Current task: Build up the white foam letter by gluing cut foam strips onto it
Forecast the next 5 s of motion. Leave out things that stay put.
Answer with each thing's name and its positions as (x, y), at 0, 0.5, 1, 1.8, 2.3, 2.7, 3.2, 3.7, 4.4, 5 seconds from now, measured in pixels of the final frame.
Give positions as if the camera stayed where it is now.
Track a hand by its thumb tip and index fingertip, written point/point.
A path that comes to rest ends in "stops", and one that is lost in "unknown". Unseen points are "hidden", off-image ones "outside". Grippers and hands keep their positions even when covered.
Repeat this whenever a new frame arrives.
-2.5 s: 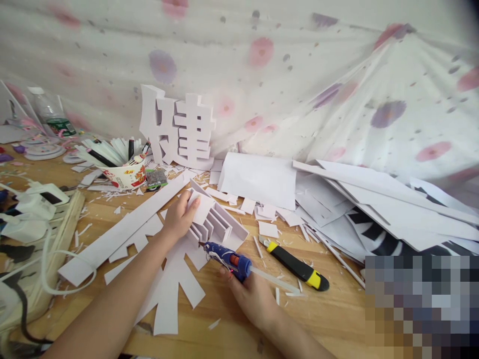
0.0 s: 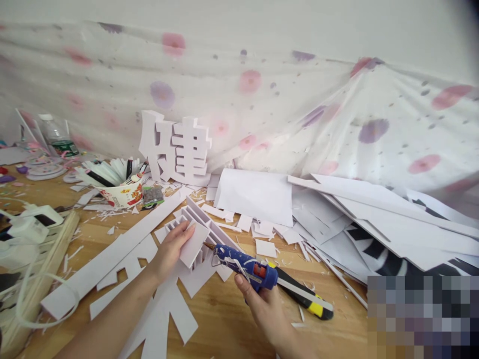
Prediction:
blue hot glue gun: (247, 266) (243, 273) (238, 282) (284, 264) (321, 259) (325, 266) stops
small white foam rectangle: (195, 244) (194, 244) (193, 243) (189, 232) (196, 236) (196, 255) (205, 264) (202, 263) stops
left hand: (194, 225)/(197, 225) (195, 226)/(197, 223) (194, 225)/(196, 225) (189, 218)/(188, 220) (196, 227)/(192, 231) (200, 245)/(191, 252) (209, 260)/(200, 268) (174, 251)/(178, 247) (175, 277)/(187, 259) (184, 280)/(188, 256)
right hand: (236, 273)/(236, 283) (233, 284)/(228, 268) (229, 295)/(228, 276) (266, 270)/(266, 269) (310, 261)/(313, 270) (324, 287)/(337, 285) (217, 263)/(210, 250) (212, 252)/(206, 254) (211, 253)/(208, 257) (212, 252)/(206, 253)

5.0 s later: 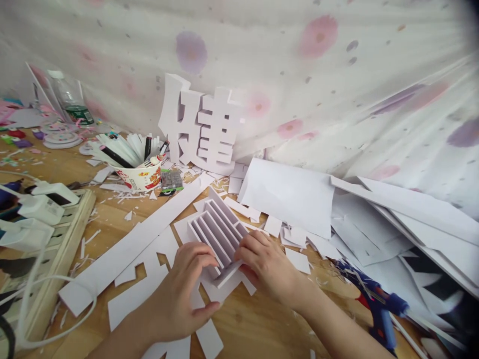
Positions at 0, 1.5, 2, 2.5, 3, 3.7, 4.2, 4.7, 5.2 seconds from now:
left hand: (212, 296)/(218, 270) (219, 240)/(230, 236) (215, 242)/(228, 239) (214, 242)/(226, 242) (214, 246)/(227, 243) (219, 284)/(226, 246) (213, 271)/(224, 253) (212, 270)/(227, 246) (212, 267)/(226, 244)
right hand: (242, 263)/(236, 263) (231, 267)/(233, 256) (238, 261)/(234, 253) (238, 264)/(232, 254) (233, 252)/(233, 244) (232, 268)/(228, 244) (231, 266)/(228, 243) (231, 266)/(229, 243) (282, 228)/(281, 226)

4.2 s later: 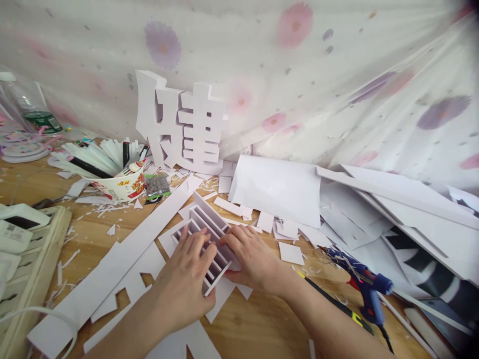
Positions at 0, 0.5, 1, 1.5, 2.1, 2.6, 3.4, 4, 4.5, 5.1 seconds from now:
left hand: (208, 280)/(218, 259) (207, 278)/(220, 251) (207, 275)/(219, 249) (218, 275)/(218, 249) (209, 271)/(217, 248) (209, 274)/(217, 248) (212, 270)/(219, 234) (226, 260)/(216, 231) (232, 250)/(218, 238) (232, 250)/(220, 238)
right hand: (226, 271)/(222, 247) (226, 270)/(222, 247) (274, 225)/(273, 223) (257, 230)/(254, 229) (205, 198)/(206, 191) (218, 193)/(214, 184) (275, 207)/(266, 204) (263, 224)/(255, 219) (270, 232)/(262, 228) (252, 218)/(251, 216)

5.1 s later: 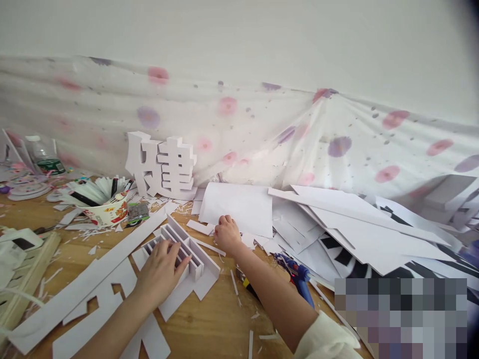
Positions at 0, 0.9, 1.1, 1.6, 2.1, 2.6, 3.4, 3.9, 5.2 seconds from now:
black and yellow utility knife: (247, 283) (247, 283) (247, 283) (247, 283) (247, 283) (247, 283) (247, 283) (247, 283) (259, 290)
narrow white foam strip: (199, 227) (199, 227) (199, 227) (199, 227) (199, 227) (196, 226) (212, 220) (216, 236) (235, 291)
small white foam scrap: hidden hidden (209, 227) (206, 222) (215, 214) hidden hidden hidden hidden
left hand: (185, 255)/(179, 248) (111, 229)/(109, 254) unknown
right hand: (212, 233)/(213, 232) (205, 243)/(205, 243) (210, 237)/(210, 237) (216, 231)/(215, 232) (222, 222)/(220, 218) (198, 231)/(201, 226) (211, 226)/(214, 226) (223, 239)/(226, 241) (257, 294)/(255, 283)

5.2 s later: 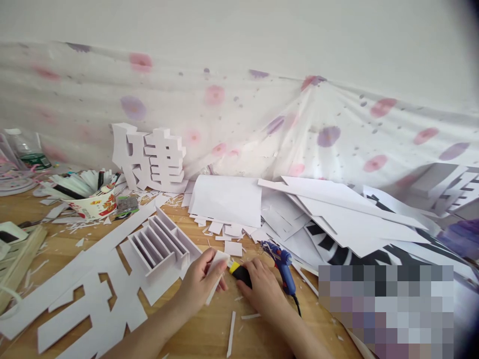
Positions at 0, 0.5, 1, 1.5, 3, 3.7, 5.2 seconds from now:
black and yellow utility knife: (245, 276) (253, 261) (247, 261) (250, 259) (238, 281) (238, 280) (244, 269)
left hand: (226, 261)/(221, 271) (214, 250)/(229, 264) (213, 248)/(228, 273) (231, 269)/(238, 275) (230, 271)/(221, 276) (228, 272)/(217, 280) (205, 246)/(210, 250)
right hand: (243, 280)/(242, 270) (246, 260)/(241, 251) (232, 261)/(232, 253) (235, 256)/(237, 249) (238, 282)/(231, 280) (237, 281)/(235, 280) (222, 278)/(214, 265)

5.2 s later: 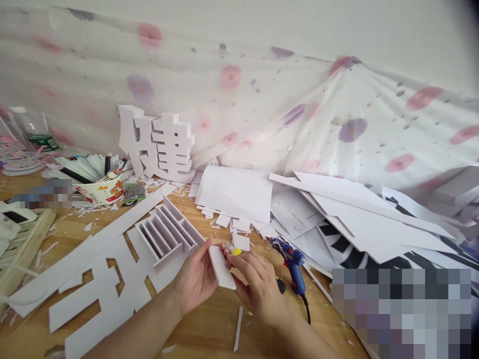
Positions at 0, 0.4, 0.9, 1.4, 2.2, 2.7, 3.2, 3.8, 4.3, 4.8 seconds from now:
black and yellow utility knife: (256, 267) (257, 270) (259, 274) (259, 274) (259, 274) (259, 274) (259, 274) (240, 261) (193, 264) (172, 253)
narrow white foam strip: (222, 267) (207, 227) (191, 226) (186, 226) (189, 230) (187, 229) (187, 228) (185, 231) stops
left hand: (215, 239)/(221, 245) (180, 212)/(188, 213) (169, 220)/(179, 210) (167, 212)/(176, 205) (178, 234)/(197, 223) (174, 233)/(194, 220) (178, 230)/(197, 217) stops
right hand: (233, 274)/(226, 261) (217, 228)/(212, 232) (195, 225)/(194, 223) (191, 228)/(193, 233) (190, 226)/(195, 240) (189, 226)/(195, 233) (189, 227)/(195, 238) (237, 258)/(241, 249) (200, 267)/(204, 262) (182, 259)/(185, 257)

